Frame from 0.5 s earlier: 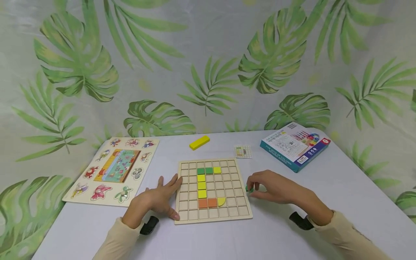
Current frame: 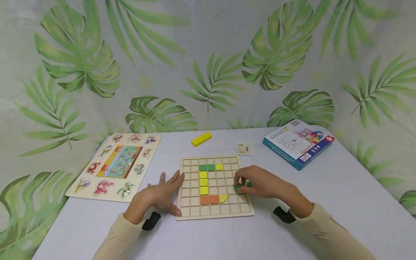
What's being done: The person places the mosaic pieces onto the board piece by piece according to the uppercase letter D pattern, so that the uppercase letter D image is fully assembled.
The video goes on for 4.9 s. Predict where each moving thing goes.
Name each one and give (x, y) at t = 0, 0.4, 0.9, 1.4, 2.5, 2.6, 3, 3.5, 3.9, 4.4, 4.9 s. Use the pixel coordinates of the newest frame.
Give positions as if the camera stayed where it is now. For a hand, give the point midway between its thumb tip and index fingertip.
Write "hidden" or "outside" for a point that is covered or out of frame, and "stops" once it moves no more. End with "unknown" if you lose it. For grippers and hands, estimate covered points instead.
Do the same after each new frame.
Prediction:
red square tile: hidden hidden (280, 184) (280, 184) (280, 184) (280, 184) (279, 186) (263, 182) (238, 180) (229, 182) (230, 181)
right hand: (239, 189) (234, 188) (234, 186) (233, 189) (268, 185) (272, 187) (277, 190) (261, 184) (239, 183) (229, 183) (232, 183)

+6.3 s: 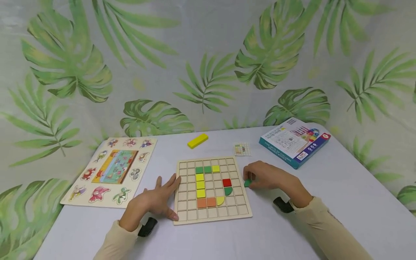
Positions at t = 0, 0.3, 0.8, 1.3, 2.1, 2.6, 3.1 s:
green quarter-circle tile: (248, 183) (247, 182) (230, 165) (228, 168) (224, 170) (225, 174) hidden
right hand: (250, 184) (249, 181) (232, 166) (228, 171) (223, 172) (224, 173) unknown

